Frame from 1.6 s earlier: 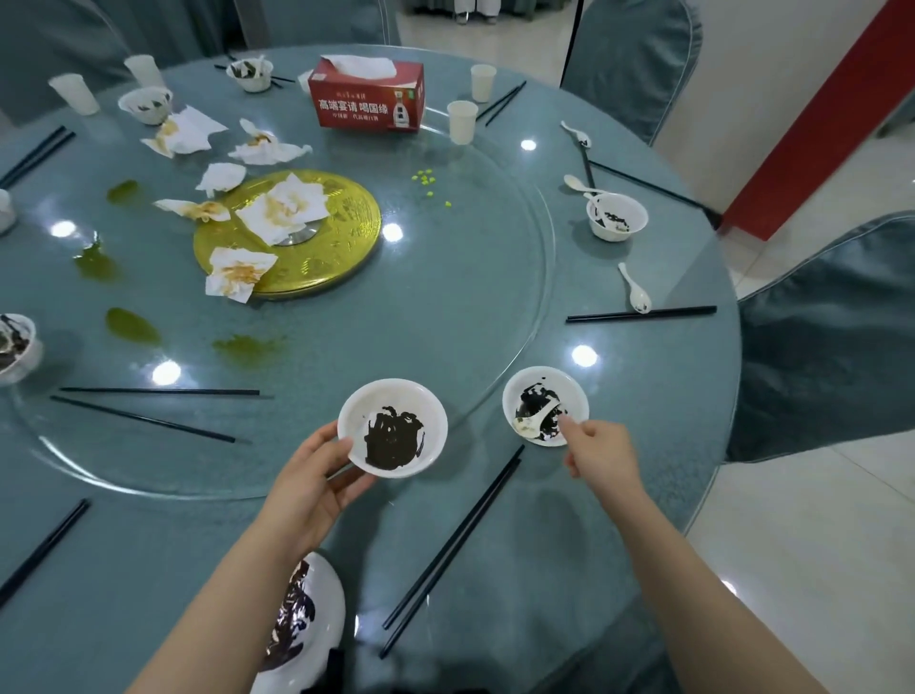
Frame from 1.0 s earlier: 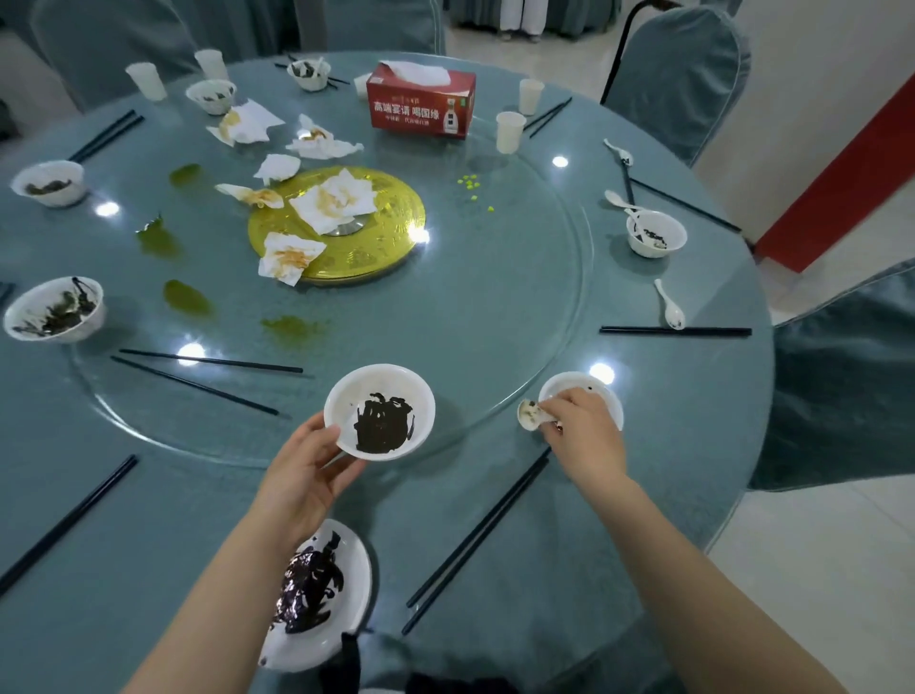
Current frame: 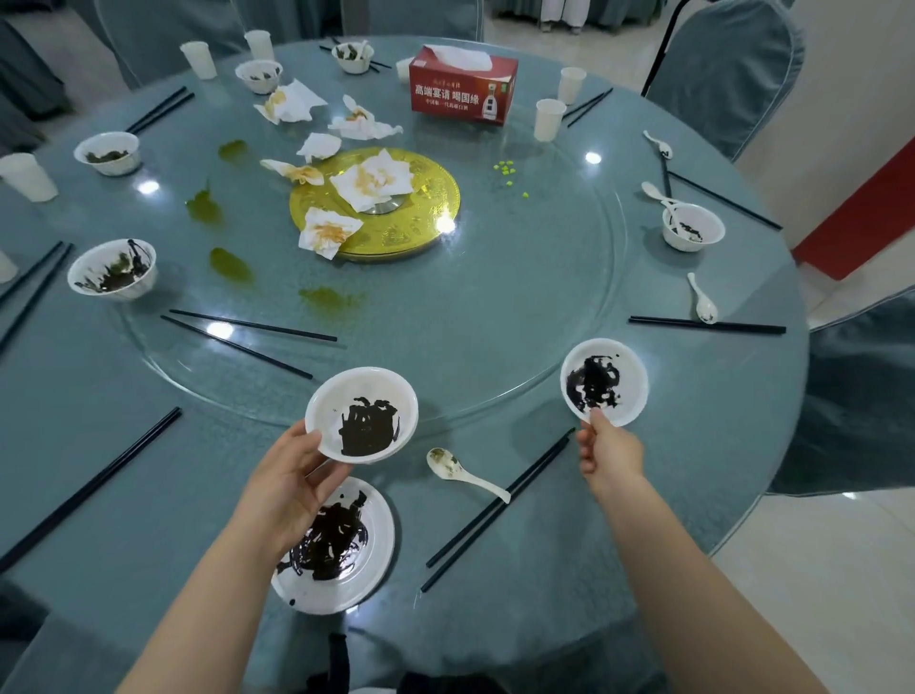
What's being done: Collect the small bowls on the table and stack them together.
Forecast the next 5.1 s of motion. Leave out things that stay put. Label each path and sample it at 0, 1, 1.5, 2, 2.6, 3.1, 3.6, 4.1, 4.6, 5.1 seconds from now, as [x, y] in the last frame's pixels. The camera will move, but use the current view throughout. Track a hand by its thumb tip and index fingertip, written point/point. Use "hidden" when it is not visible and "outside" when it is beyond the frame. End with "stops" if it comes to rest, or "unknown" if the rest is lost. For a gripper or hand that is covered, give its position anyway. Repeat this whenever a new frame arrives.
small white bowl with black sauce: [603, 382] outside outside hidden outside outside outside outside outside outside
white spoon with orange stains: [673, 217] [673, 217] [673, 217] [673, 217] [673, 217] [673, 217] [673, 217] [673, 217] [673, 217] [676, 244]
left hand: [321, 434]/[327, 419] outside/[266, 693] outside outside outside outside outside [904, 267]/[895, 265] outside [908, 244]/[899, 241]
right hand: [588, 415]/[581, 427] outside outside unknown

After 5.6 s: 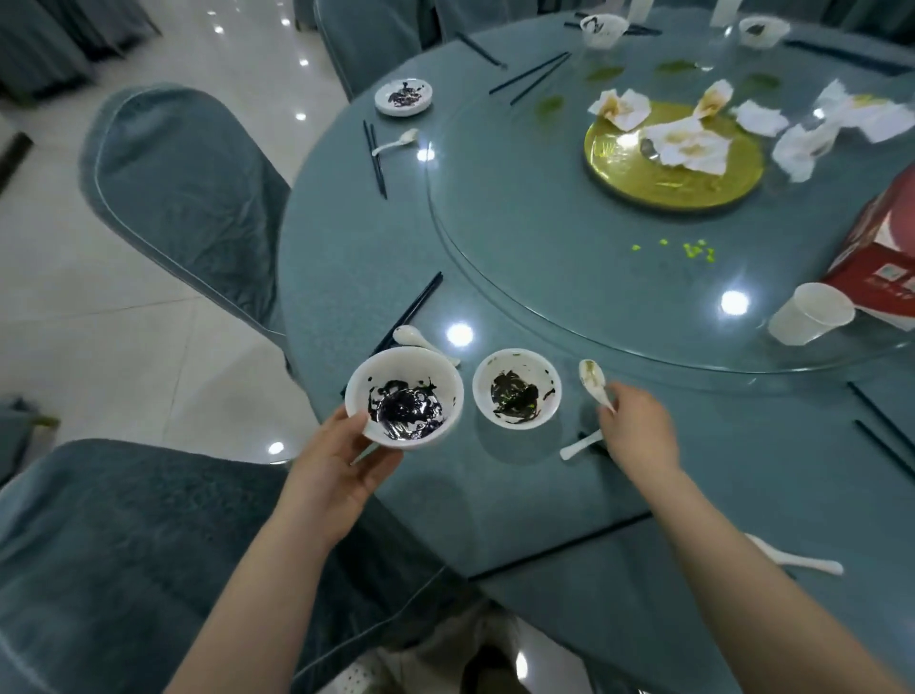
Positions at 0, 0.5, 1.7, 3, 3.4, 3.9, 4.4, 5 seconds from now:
small white bowl with dark sauce and green bits: [516, 388] [514, 388] outside hidden hidden hidden outside outside
white spoon with orange stains: [595, 382] [602, 416] stops
left hand: [368, 415]/[373, 405] [383, 418]/[388, 407] outside unknown
right hand: [608, 406]/[603, 403] [546, 397]/[548, 394] outside unknown

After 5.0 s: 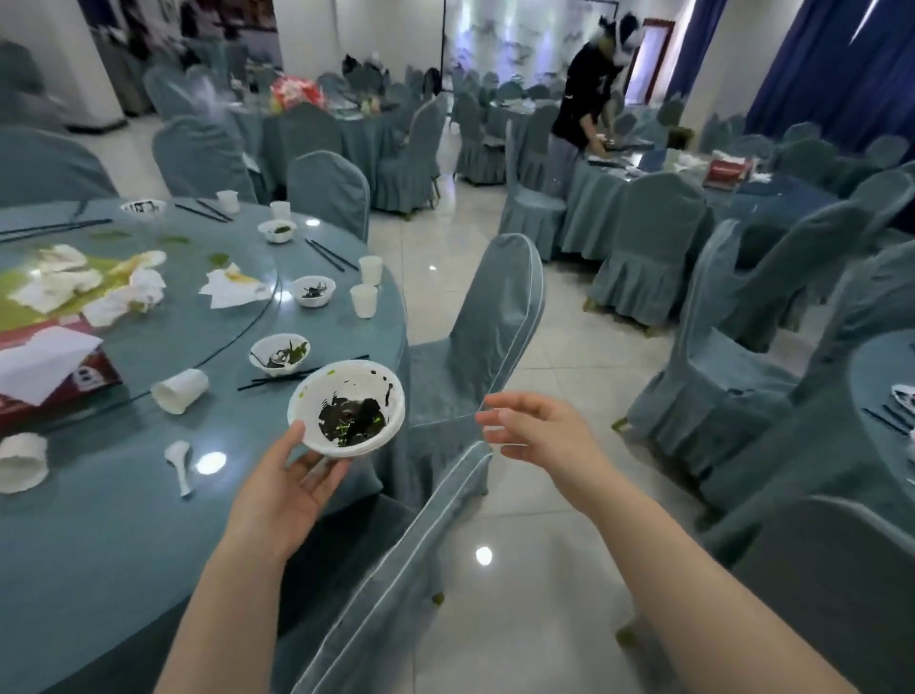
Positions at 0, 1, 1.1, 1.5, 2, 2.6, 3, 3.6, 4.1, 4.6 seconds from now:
small white bowl with dark sauce and green bits: [346, 408] [238, 387] [234, 388] [262, 388] [283, 375] [284, 349] [286, 320] [297, 314] hidden hidden
small white bowl with green and brown sauce: [279, 353] [279, 353] [279, 353] [279, 353] [279, 353] [275, 330] [312, 283] [298, 273] [356, 297] [449, 265]
white spoon with dark stains: [279, 358] [279, 358] [279, 358] [287, 367] [305, 385] stops
left hand: [312, 424]/[320, 426] [239, 407]/[237, 404] [236, 406]/[232, 403] [276, 401]/[266, 407] [299, 380]/[286, 394] [298, 353]/[285, 367] [294, 330]/[289, 332] [303, 325]/[295, 324] [362, 308]/[345, 303] [449, 258]/[436, 261]
right hand: [499, 413]/[486, 403] [338, 360]/[324, 357] [322, 360]/[305, 353] [291, 366]/[280, 370] [327, 381]/[299, 389] [299, 321]/[293, 322] [328, 275]/[325, 278] [318, 267]/[313, 268] [366, 277]/[358, 275] [457, 261]/[449, 253]

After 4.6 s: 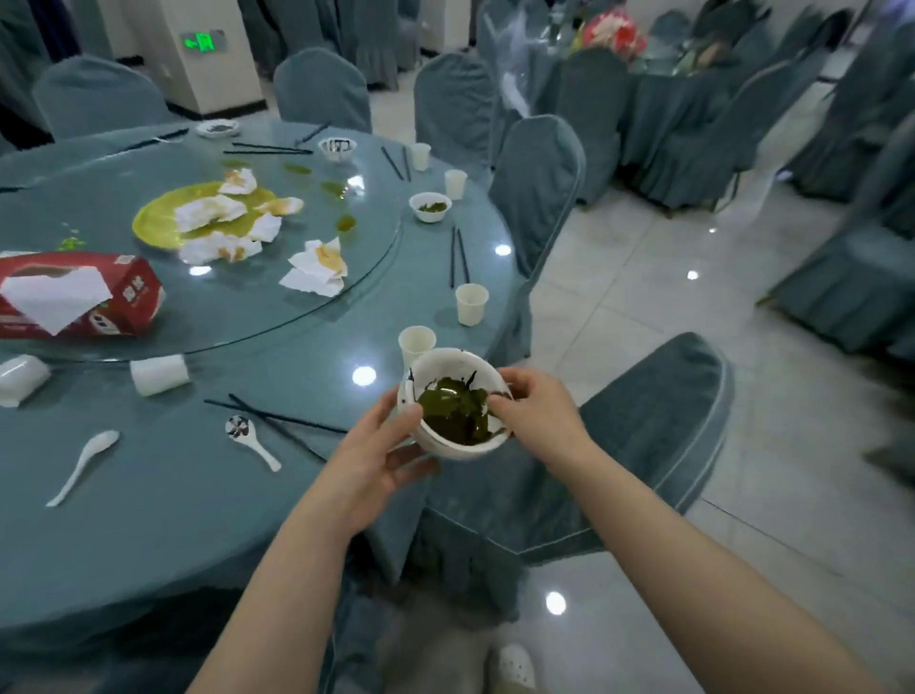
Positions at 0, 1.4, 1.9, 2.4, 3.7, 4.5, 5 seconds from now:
small white bowl with green and brown sauce: [455, 402] [732, 209] [609, 181] [494, 191] [404, 205] [328, 187] [346, 182]
small white bowl with green sauce: [430, 208] [430, 208] [430, 208] [430, 208] [404, 152] [331, 146] [344, 140]
left hand: [421, 410]/[427, 388] [723, 212]/[718, 205] [617, 180]/[608, 178] [508, 189]/[499, 189] [415, 203]/[408, 203] [334, 184]/[330, 184] [356, 174]/[346, 184]
right hand: [484, 396]/[475, 376] [813, 194]/[804, 195] [673, 156]/[664, 159] [537, 167]/[530, 169] [418, 157]/[415, 158] [340, 149]/[348, 153] [360, 147]/[359, 150]

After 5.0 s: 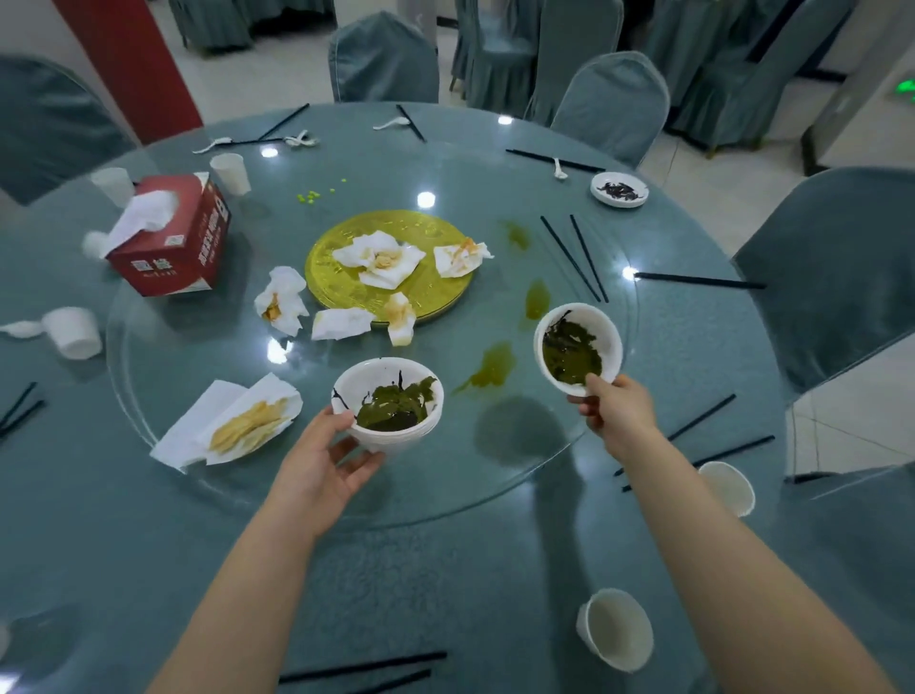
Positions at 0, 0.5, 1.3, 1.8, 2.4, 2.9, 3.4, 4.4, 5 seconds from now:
small white bowl with green and brown sauce: [387, 401] [362, 559] hidden hidden hidden hidden hidden hidden hidden
small white bowl with green sauce: [578, 348] [492, 532] outside hidden outside outside outside outside [879, 87]
left hand: [357, 415]/[358, 404] [309, 587]/[321, 530] outside unknown
right hand: [591, 381]/[586, 381] [544, 557]/[532, 578] outside unknown

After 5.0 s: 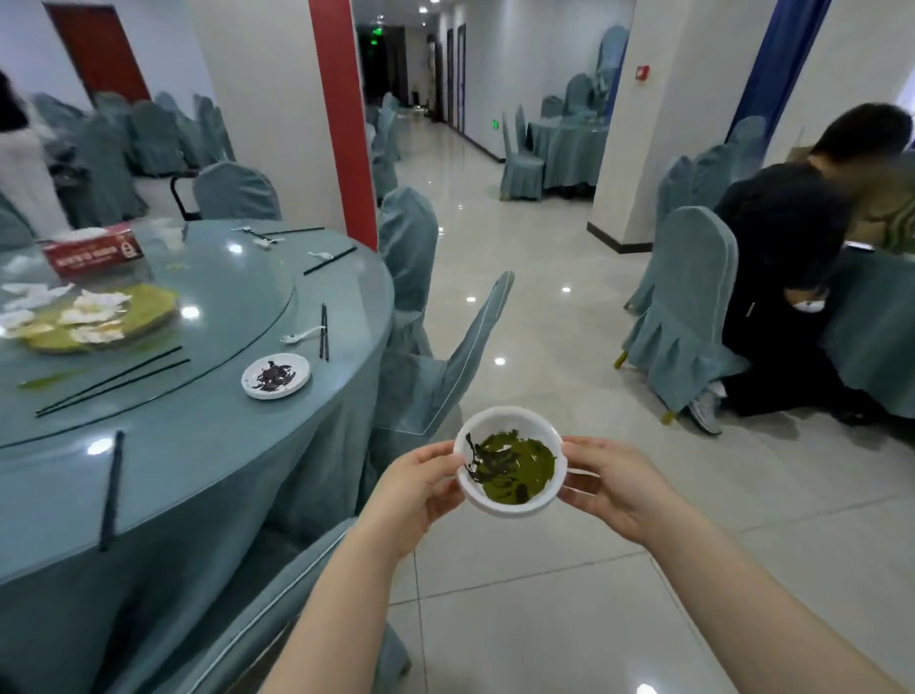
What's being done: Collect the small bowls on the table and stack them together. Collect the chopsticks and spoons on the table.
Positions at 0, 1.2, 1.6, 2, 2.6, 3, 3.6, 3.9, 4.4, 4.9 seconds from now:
small white bowl with green sauce: [509, 459] [291, 326] [206, 373] [198, 388] stops
pair of black chopsticks: [112, 489] [112, 489] [112, 489] [112, 489] [112, 488] [110, 486] [55, 428] [99, 380] [175, 340] [213, 333]
pair of black chopsticks: [113, 382] [113, 382] [113, 382] [113, 382] [123, 375] [129, 380] [111, 357] [113, 348] [180, 346] [220, 348]
left hand: [465, 460]/[468, 449] [264, 359]/[267, 348] [179, 407]/[181, 401] [170, 419]/[176, 411] [118, 487]/[108, 493] [115, 489]/[109, 489] [42, 421]/[60, 423] [73, 381]/[91, 365] [159, 342]/[171, 329] [188, 337]/[200, 329]
right hand: [555, 447]/[546, 446] [307, 315]/[301, 319] [218, 353]/[218, 362] [203, 363]/[207, 372] [142, 372]/[133, 365] [143, 377]/[157, 366] [136, 347]/[151, 355] [162, 340]/[133, 346] [200, 328]/[194, 332] [300, 326]/[297, 328]

